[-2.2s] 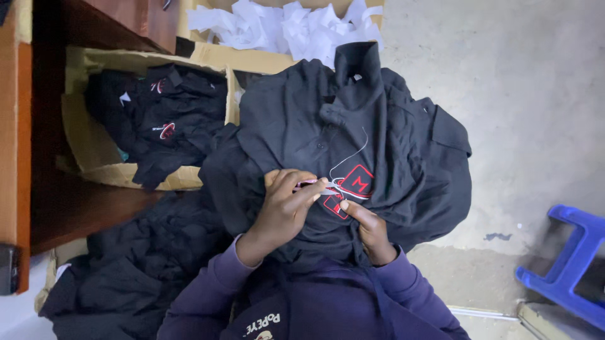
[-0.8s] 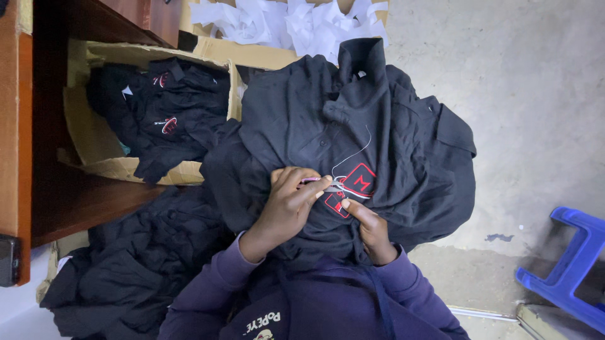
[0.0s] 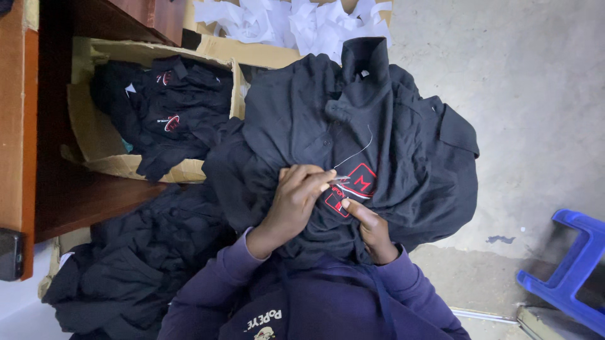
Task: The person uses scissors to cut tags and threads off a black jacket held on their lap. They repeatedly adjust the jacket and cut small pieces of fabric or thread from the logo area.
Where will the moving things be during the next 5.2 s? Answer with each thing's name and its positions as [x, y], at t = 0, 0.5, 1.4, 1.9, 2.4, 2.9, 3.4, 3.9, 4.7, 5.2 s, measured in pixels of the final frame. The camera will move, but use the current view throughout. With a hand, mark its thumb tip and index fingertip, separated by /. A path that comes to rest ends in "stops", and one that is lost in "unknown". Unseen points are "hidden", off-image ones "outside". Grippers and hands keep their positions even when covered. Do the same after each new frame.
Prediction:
pink-handled thread snips: [335, 179] [334, 194] [336, 197] [339, 199] [348, 199] [334, 201] [350, 207] [308, 163] [326, 183] [327, 183]
left hand: [326, 191]/[336, 178] [336, 193]/[346, 185] [338, 202]/[340, 193] [339, 190]/[336, 195] [348, 190]/[345, 192] [336, 194]/[339, 194] [342, 193]/[340, 193] [320, 181]/[309, 158] [329, 199]/[338, 175] [329, 194]/[340, 180]

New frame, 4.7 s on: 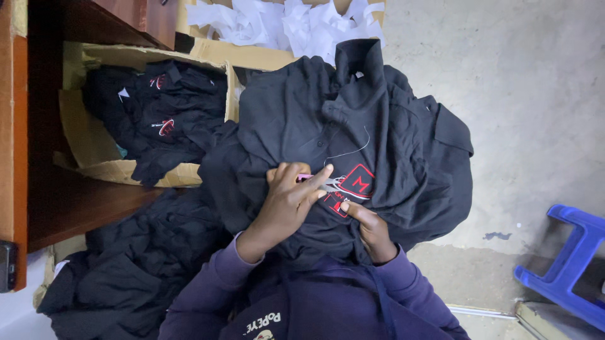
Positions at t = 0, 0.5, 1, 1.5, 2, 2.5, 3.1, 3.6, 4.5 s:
pink-handled thread snips: [321, 183] [323, 183] [314, 178] [316, 174] [317, 174] [325, 172] [351, 212] [323, 212] [326, 211]
left hand: [325, 199]/[333, 174] [325, 194]/[335, 180] [316, 192]/[325, 175] [315, 187]/[326, 177] [315, 183]/[325, 177] [326, 185]/[332, 177] [351, 228]/[350, 207] [324, 228]/[321, 213] [326, 224]/[323, 212]
right hand: [341, 209]/[334, 202] [341, 210]/[334, 206] [349, 208]/[341, 203] [350, 210]/[342, 207] [349, 208]/[340, 208] [346, 207]/[340, 209] [379, 197]/[361, 189] [377, 198]/[369, 184] [384, 195]/[372, 175]

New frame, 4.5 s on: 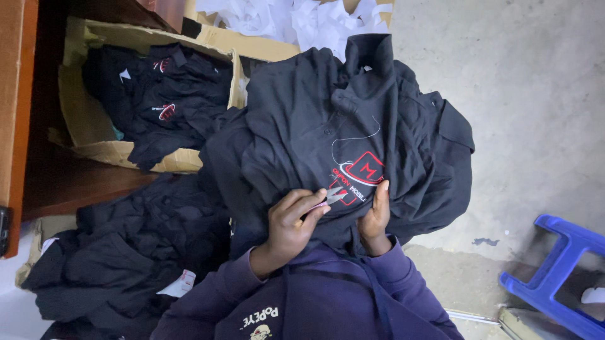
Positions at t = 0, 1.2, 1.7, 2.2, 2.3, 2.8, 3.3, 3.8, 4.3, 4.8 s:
pink-handled thread snips: [329, 197] [332, 196] [342, 201] [343, 200] [345, 201] [337, 194] [337, 193] [339, 192] [340, 197] [356, 192]
left hand: [328, 210]/[326, 198] [329, 210]/[328, 197] [339, 215]/[340, 203] [338, 215]/[340, 204] [340, 215]/[342, 205] [334, 207]/[336, 196] [334, 206]/[334, 196] [334, 205]/[336, 197] [335, 212]/[339, 194] [353, 210]/[353, 191]
right hand: [384, 188]/[373, 168] [385, 195]/[376, 182] [381, 193]/[373, 180] [380, 194]/[374, 181] [379, 194]/[373, 180] [369, 192]/[360, 183] [365, 188]/[352, 176] [366, 192]/[355, 181] [411, 188]/[393, 168] [388, 189]/[366, 174]

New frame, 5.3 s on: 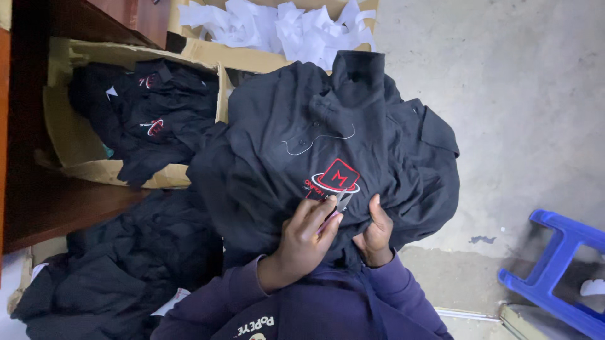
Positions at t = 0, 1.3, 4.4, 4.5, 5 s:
black polo shirt with red logo: [321, 161] [322, 161] [140, 119] stops
left hand: [341, 222]/[335, 205] [335, 216]/[329, 202] [340, 298]/[357, 304] [304, 243]/[307, 238] [265, 85]/[276, 68]
right hand: [377, 201]/[360, 186] [377, 200]/[357, 186] [342, 185]/[341, 186] [343, 192]/[348, 195] [315, 201]/[314, 193]

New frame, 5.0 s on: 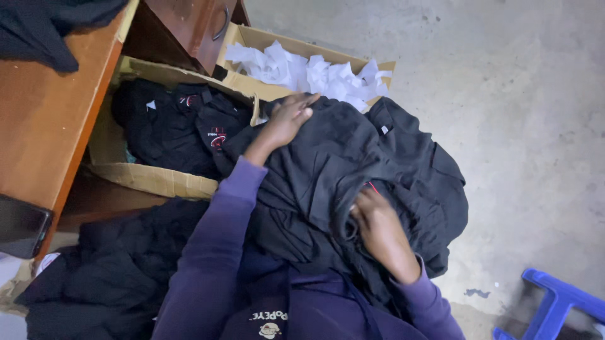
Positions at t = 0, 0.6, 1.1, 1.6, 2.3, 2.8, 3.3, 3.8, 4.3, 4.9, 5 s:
pink-handled thread snips: hidden hidden [301, 216] [339, 249] [287, 204] [334, 208] [341, 209] [341, 212] [340, 209] [338, 206] [337, 206]
black polo shirt with red logo: [317, 172] [337, 152] [326, 183] [333, 185] [328, 192] stops
left hand: [312, 114]/[322, 103] [266, 205]/[286, 207] [299, 211]/[310, 186] [345, 245]/[356, 224] [278, 205]/[283, 191] [342, 223]/[341, 210] [338, 225]/[341, 206] [337, 227]/[340, 207] [338, 224]/[343, 205] [333, 219]/[336, 202] [333, 219]/[336, 202]
right hand: [349, 211]/[348, 205] [440, 92]/[439, 82] [384, 204]/[394, 198] [371, 210]/[361, 199] [365, 220]/[370, 200] [355, 226]/[361, 203] [364, 226]/[370, 201] [365, 227]/[371, 207] [366, 226]/[371, 208] [364, 226]/[368, 202] [365, 227]/[368, 202]

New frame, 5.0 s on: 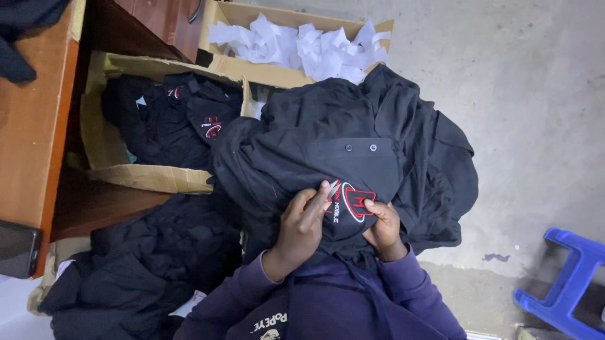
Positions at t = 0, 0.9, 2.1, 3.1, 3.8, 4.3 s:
pink-handled thread snips: [331, 193] [323, 204] [323, 197] [321, 198] [324, 190] [354, 217]
left hand: [328, 207]/[330, 189] [315, 215]/[326, 202] [318, 208]/[328, 197] [312, 207]/[321, 194] [318, 200]/[325, 189] [346, 232]/[350, 217]
right hand: [368, 208]/[370, 181] [372, 201]/[373, 181] [369, 207]/[373, 182] [374, 207]/[370, 183] [370, 212]/[368, 188] [376, 196]/[372, 183]

